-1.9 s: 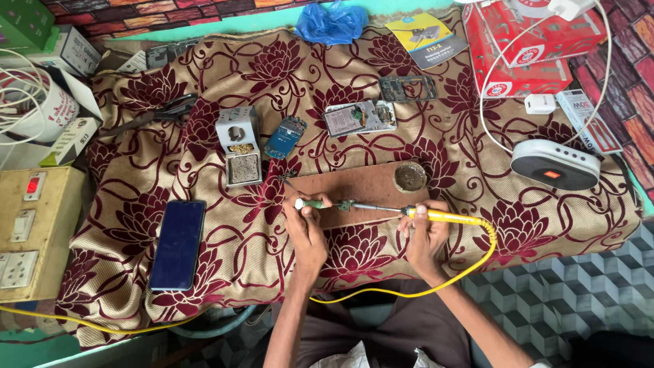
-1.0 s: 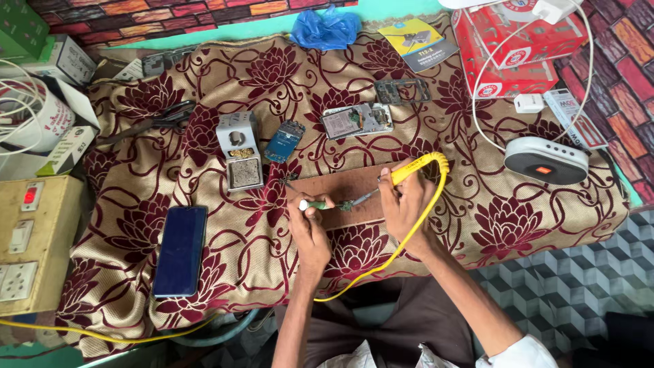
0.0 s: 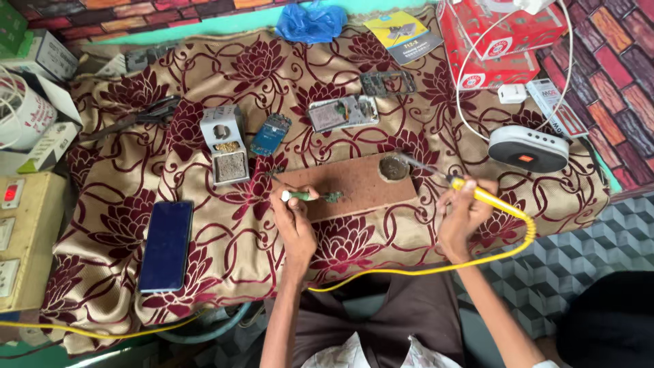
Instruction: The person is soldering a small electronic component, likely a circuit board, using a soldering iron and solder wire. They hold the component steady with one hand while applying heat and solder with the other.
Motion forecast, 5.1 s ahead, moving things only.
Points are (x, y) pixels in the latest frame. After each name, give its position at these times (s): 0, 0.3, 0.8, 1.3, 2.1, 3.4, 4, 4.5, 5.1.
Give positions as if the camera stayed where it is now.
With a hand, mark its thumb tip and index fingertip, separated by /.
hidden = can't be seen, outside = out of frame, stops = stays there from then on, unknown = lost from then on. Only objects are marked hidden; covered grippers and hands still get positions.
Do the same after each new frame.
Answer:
yellow soldering iron: (462, 185) (442, 185) (446, 191) (405, 197) (404, 196) (362, 182) (389, 189) (442, 198) (415, 181)
green screwdriver with white cap: (300, 195) (297, 196) (297, 194) (298, 192) (301, 191) (301, 204) (301, 204) (296, 210) (291, 173)
left hand: (290, 196)/(296, 192) (288, 193)/(294, 193) (289, 193)/(295, 193) (292, 196)/(299, 190) (292, 196)/(297, 191) (292, 197)/(291, 189) (292, 201)/(299, 199) (289, 212)/(292, 207) (284, 177)/(287, 169)
right hand: (469, 181)/(465, 182) (444, 182)/(446, 181) (459, 191)/(448, 186) (413, 188)/(405, 194) (410, 190)/(403, 194) (349, 184)/(353, 168) (390, 179)/(388, 183) (445, 197)/(445, 196) (419, 188)/(424, 179)

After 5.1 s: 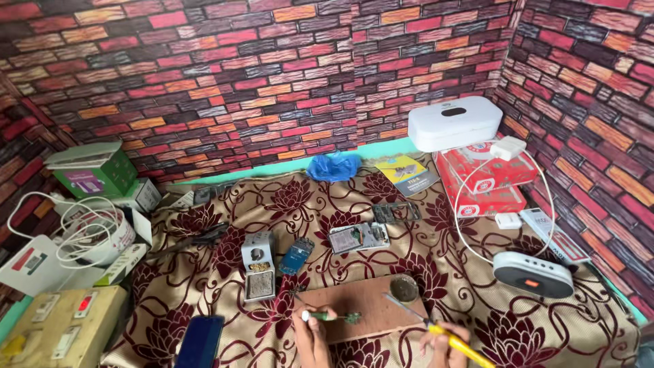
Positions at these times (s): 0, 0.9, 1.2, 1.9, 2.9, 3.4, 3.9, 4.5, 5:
yellow soldering iron: (437, 330) (433, 344) (430, 346) (433, 348) (433, 351) (435, 350) (429, 345) (427, 342) (431, 348)
green screwdriver with white cap: (320, 316) (321, 332) (339, 331) (340, 333) (339, 331) (333, 340) (326, 341) stops
small green circuit board: (353, 318) (350, 312) (351, 315) (354, 328) (351, 335) (353, 330) (353, 342) (360, 331) (358, 332)
left hand: (313, 320)/(316, 313) (311, 331)/(319, 328) (333, 331)/(334, 328) (326, 337)/(331, 328) (323, 334)/(332, 323) (318, 335)/(323, 331) (314, 340)/(323, 335) (317, 336)/(320, 333) (318, 342)/(323, 339)
right hand: (442, 338)/(446, 328) (456, 352)/(442, 340) (451, 355)/(436, 343) (454, 349)/(437, 342) (457, 347)/(438, 341) (455, 347)/(438, 339) (448, 345)/(433, 337) (432, 342)/(434, 334) (441, 345)/(433, 349)

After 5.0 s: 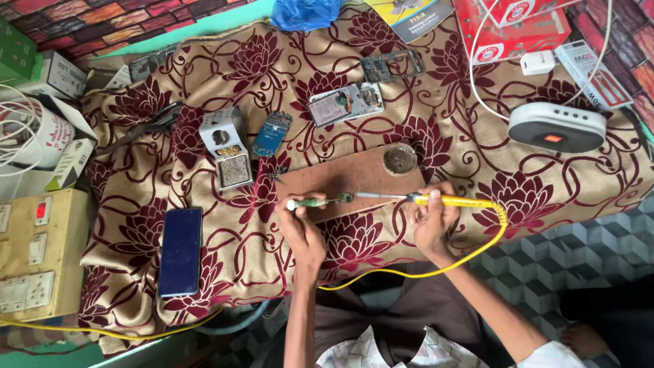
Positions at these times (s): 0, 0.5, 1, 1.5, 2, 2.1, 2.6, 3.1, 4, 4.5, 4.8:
yellow soldering iron: (423, 199) (415, 202) (419, 199) (411, 198) (409, 196) (409, 192) (367, 173) (347, 159) (429, 191) (449, 178) (449, 179)
right hand: (435, 196)/(425, 200) (426, 191)/(416, 196) (429, 189)/(422, 197) (419, 189)/(412, 195) (417, 186)/(410, 193) (414, 183)/(409, 191) (352, 171)/(368, 180) (335, 172)/(346, 155) (428, 181)/(431, 181) (450, 174)/(452, 174) (456, 173)/(456, 172)

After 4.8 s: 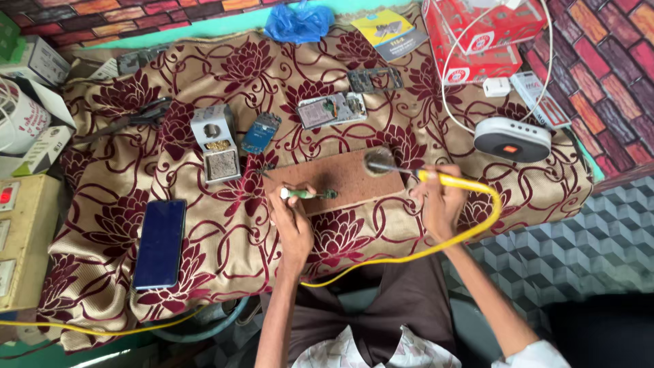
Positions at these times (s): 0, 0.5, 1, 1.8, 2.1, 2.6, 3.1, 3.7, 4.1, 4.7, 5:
yellow soldering iron: (427, 176) (403, 192) (406, 191) (407, 192) (407, 190) (404, 191) (409, 195) (426, 172) (435, 180) (404, 185) (397, 193)
green screwdriver with white cap: (300, 193) (302, 200) (292, 203) (304, 199) (302, 198) (320, 197) (305, 210) (288, 201) (289, 204) (297, 199) (301, 198)
left hand: (292, 196)/(294, 188) (291, 198)/(296, 193) (280, 204)/(287, 199) (294, 202)/(298, 196) (288, 200)/(297, 196) (306, 204)/(313, 196) (296, 210)/(300, 202) (277, 204)/(282, 199) (276, 203)/(285, 199) (289, 199)/(293, 195) (292, 199)/(296, 196)
right hand: (434, 170)/(434, 169) (411, 186)/(403, 187) (416, 183)/(407, 187) (415, 183)/(407, 185) (414, 185)/(404, 189) (411, 185)/(403, 186) (417, 185)/(408, 186) (431, 169)/(427, 170) (444, 175)/(435, 173) (416, 177)/(410, 187) (406, 184)/(401, 192)

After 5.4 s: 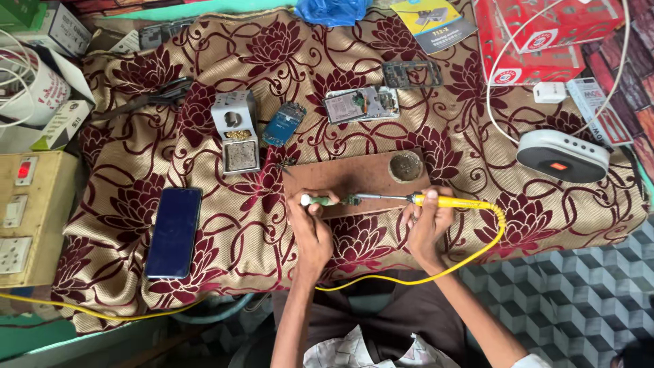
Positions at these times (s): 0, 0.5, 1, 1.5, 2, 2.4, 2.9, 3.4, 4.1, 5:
yellow soldering iron: (422, 199) (419, 201) (409, 190) (384, 171) (408, 178) (461, 194) (454, 191) (463, 189) (430, 195) (418, 196)
green screwdriver with white cap: (320, 200) (318, 201) (321, 201) (323, 201) (320, 198) (318, 198) (316, 198) (312, 200) (303, 201) (308, 200)
left hand: (310, 201)/(316, 197) (308, 202)/(315, 196) (311, 205)/(317, 197) (316, 201)/(319, 197) (314, 200)/(315, 194) (311, 199)/(313, 197) (307, 199)/(315, 195) (302, 202)/(306, 199) (293, 205)/(299, 198) (298, 204)/(305, 199)
right hand: (431, 192)/(422, 196) (427, 193)/(422, 200) (405, 176)/(412, 191) (364, 166)/(380, 178) (408, 172)/(410, 180) (467, 198)/(466, 190) (453, 190)/(454, 183) (461, 189)/(464, 179) (429, 197)/(433, 188) (431, 194)/(417, 196)

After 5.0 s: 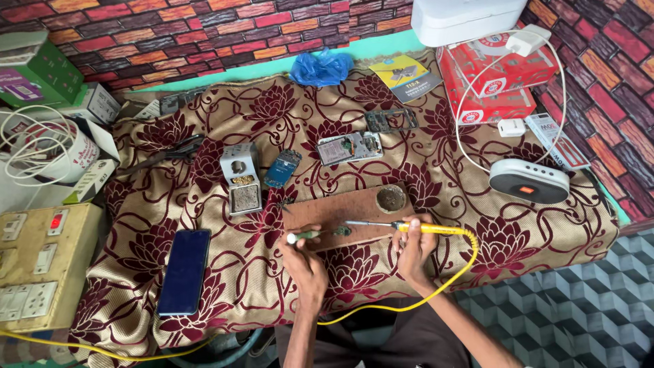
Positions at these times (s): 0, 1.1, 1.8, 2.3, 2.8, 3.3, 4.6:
yellow soldering iron: (407, 227) (400, 228) (374, 204) (394, 208) (434, 220) (446, 222) (446, 221)
green screwdriver with white cap: (307, 235) (314, 238) (310, 229) (307, 234) (307, 235) (216, 306) hidden
left hand: (298, 239)/(303, 235) (305, 248)/(309, 233) (305, 238)/(305, 230) (302, 235)/(305, 230) (298, 237)/(302, 233) (199, 292)/(200, 285) (328, 264)/(325, 251)
right hand: (417, 224)/(406, 227) (406, 218)/(399, 225) (361, 209)/(370, 218) (397, 202)/(393, 201) (436, 220)/(433, 215) (456, 222)/(454, 218) (452, 220)/(446, 217)

